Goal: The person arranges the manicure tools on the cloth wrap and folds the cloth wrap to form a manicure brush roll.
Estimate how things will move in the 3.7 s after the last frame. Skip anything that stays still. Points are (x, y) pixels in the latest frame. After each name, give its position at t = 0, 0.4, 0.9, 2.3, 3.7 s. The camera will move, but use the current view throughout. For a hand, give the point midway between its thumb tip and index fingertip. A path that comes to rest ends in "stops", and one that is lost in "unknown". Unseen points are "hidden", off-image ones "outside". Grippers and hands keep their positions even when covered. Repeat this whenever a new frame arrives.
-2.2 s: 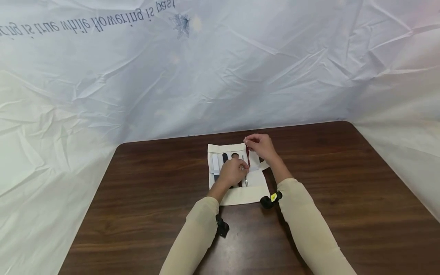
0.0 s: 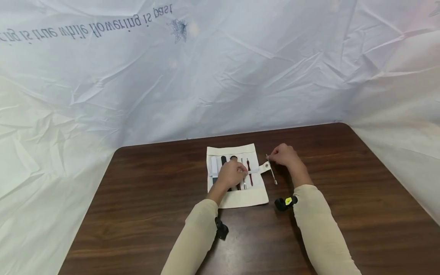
silver cuticle pusher: (272, 170) (276, 167) (265, 149) (257, 172) (256, 170)
left hand: (249, 173) (251, 173) (255, 172) (255, 172) (208, 148)
right hand: (273, 158) (276, 160) (265, 140) (255, 160) (269, 199)

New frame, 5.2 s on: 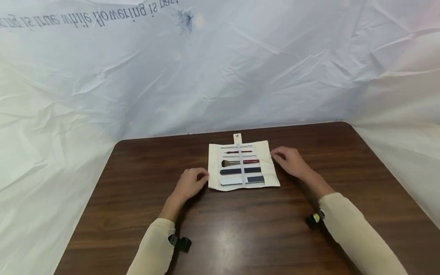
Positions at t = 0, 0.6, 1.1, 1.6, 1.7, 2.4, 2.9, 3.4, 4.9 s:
left hand: (210, 179) (217, 180) (214, 176) (213, 174) (212, 175) (218, 174) (215, 172) (210, 167) (236, 165)
right hand: (275, 155) (276, 179) (278, 173) (275, 170) (275, 170) (271, 170) (272, 166) (275, 164) (262, 153)

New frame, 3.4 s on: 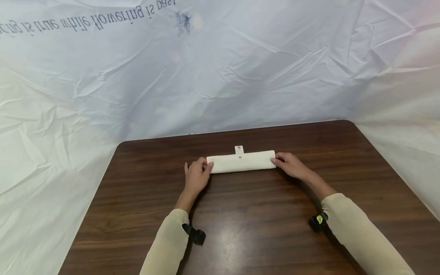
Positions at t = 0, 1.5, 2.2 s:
left hand: (211, 167) (237, 164) (237, 163)
right hand: (276, 163) (263, 152) (243, 145)

